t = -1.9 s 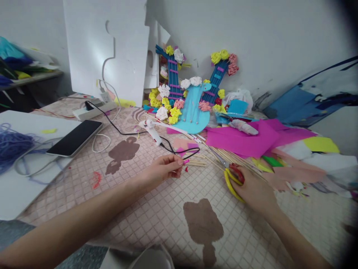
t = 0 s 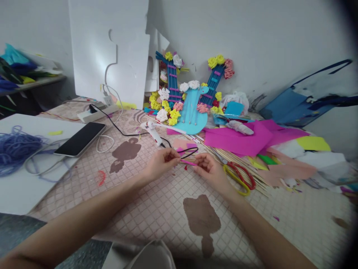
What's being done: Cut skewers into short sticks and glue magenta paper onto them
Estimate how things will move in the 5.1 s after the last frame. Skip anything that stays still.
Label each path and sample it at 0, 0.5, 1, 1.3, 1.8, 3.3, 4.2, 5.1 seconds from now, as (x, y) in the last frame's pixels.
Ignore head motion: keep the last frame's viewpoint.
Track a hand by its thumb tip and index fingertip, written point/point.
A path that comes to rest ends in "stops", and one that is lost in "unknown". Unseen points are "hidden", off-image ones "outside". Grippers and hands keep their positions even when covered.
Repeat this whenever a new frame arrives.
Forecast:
short stick wrapped in magenta paper: (189, 163) (188, 162) (191, 141) (180, 140) stops
left hand: (182, 160)/(180, 161) (183, 161)/(181, 160) (180, 158)/(180, 159) (178, 167)/(182, 168) (175, 163)/(178, 164) (170, 164)/(172, 166) stops
right hand: (193, 167)/(195, 160) (195, 165)/(195, 164) (197, 143)/(196, 144) (187, 140)/(186, 141) (205, 139)/(205, 143) (214, 147)/(213, 151) (216, 144)/(214, 145) (204, 129)/(204, 125)

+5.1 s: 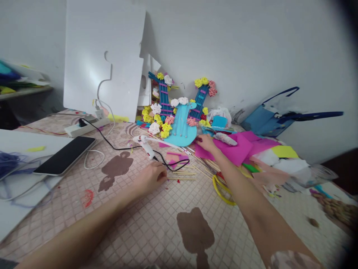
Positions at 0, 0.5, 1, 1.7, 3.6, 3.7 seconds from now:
wide magenta paper sheet: (232, 152) (232, 152) (232, 152) (245, 133) hidden (256, 136)
right hand: (194, 141)/(194, 137) (198, 140)/(198, 139) (216, 161)/(213, 158) (248, 146)/(249, 144) unknown

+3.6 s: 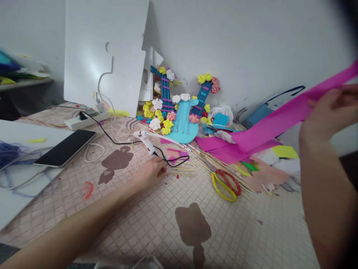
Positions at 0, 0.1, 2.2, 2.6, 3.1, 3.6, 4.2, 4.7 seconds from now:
long magenta paper strip: hidden (292, 92) (250, 120) (212, 173) (161, 169) (145, 171) (144, 176) (143, 168)
wide magenta paper sheet: hidden (259, 134) (242, 161) stops
left hand: (163, 173)/(165, 174) (163, 173)/(164, 174) (166, 170)/(167, 169) (191, 176)/(196, 168) (131, 164)/(127, 167) (131, 183)/(141, 167) (138, 170)/(140, 172) (119, 167)/(118, 165)

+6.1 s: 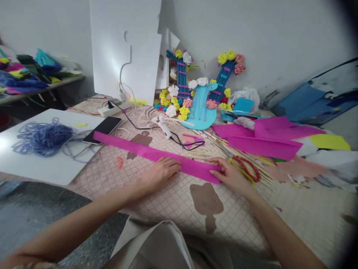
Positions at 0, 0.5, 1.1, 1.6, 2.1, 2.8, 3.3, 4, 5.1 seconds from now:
long magenta paper strip: (157, 155) (165, 158) (196, 156) (210, 158) (229, 175) (223, 176) stops
short bare wooden stick: hidden hidden hidden (201, 155) (201, 155) (201, 157) (180, 171) (166, 173) (172, 173)
left hand: (178, 174)/(182, 172) (151, 152)/(155, 148) (156, 155)/(159, 150) (156, 155)/(156, 156) (175, 170)/(176, 170) (175, 165)/(177, 165) (157, 165)/(161, 166) (162, 172)/(164, 173) (165, 171)/(167, 174)
right hand: (211, 170)/(208, 163) (223, 168)/(217, 162) (246, 145)/(244, 142) (226, 153)/(224, 155) unknown

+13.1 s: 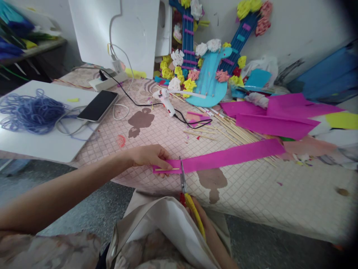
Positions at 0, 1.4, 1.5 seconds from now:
long magenta paper strip: (227, 157) (253, 132) (249, 131)
short bare wooden stick: (167, 170) (184, 146) (185, 143)
small magenta paper rectangle: (169, 166) (185, 143) (187, 140)
left hand: (174, 172)/(170, 175) (187, 146)/(182, 149) (189, 145)/(184, 147)

